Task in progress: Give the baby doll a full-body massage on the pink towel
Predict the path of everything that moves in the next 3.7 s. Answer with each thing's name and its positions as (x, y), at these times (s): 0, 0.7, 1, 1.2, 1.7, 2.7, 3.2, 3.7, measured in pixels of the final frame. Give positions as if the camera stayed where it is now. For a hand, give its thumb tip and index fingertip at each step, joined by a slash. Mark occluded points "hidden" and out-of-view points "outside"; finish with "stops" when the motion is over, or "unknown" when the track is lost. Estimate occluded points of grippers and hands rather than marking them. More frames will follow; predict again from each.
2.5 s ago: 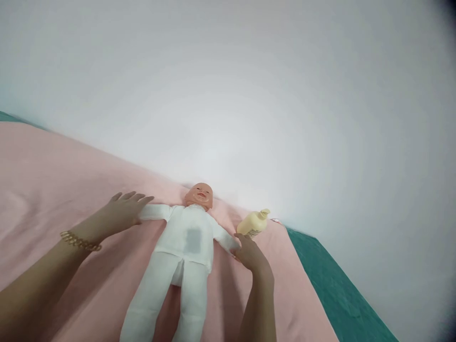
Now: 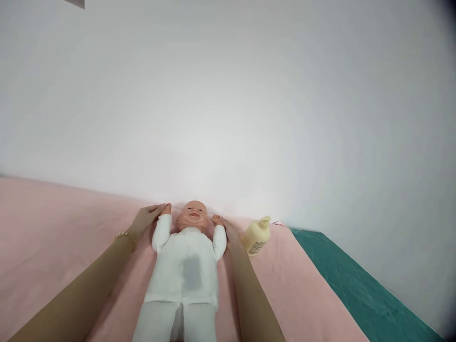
baby doll in white clothes: (185, 276) (185, 287) (183, 303) (181, 307) (180, 303) (187, 279) stops
left hand: (169, 205)/(170, 209) (143, 209)/(139, 204) (120, 246)/(106, 230) (113, 274)/(102, 253) (114, 317)/(99, 288) (140, 209)/(141, 207) (166, 206)/(167, 216) (165, 207)/(166, 213)

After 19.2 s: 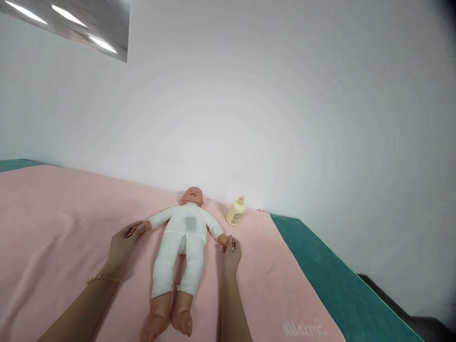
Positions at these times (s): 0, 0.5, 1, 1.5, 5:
left hand: (144, 225)/(143, 223) (148, 230)/(144, 224) (149, 227)/(145, 225) (143, 227)/(140, 223) (160, 256)/(155, 242)
right hand: (232, 234)/(228, 238) (227, 235)/(227, 238) (227, 234)/(227, 238) (231, 235)/(231, 234) (198, 225)/(195, 217)

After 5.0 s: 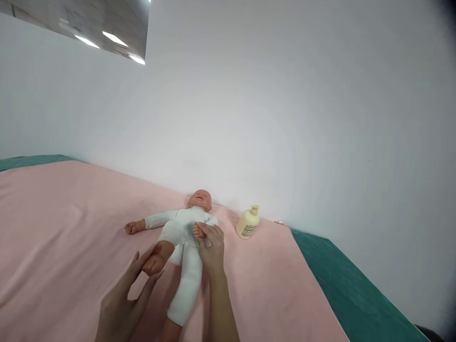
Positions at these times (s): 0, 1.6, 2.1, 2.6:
right hand: (200, 234)/(197, 225) (244, 236)/(248, 234) (240, 231)/(245, 228) (210, 233)/(212, 222)

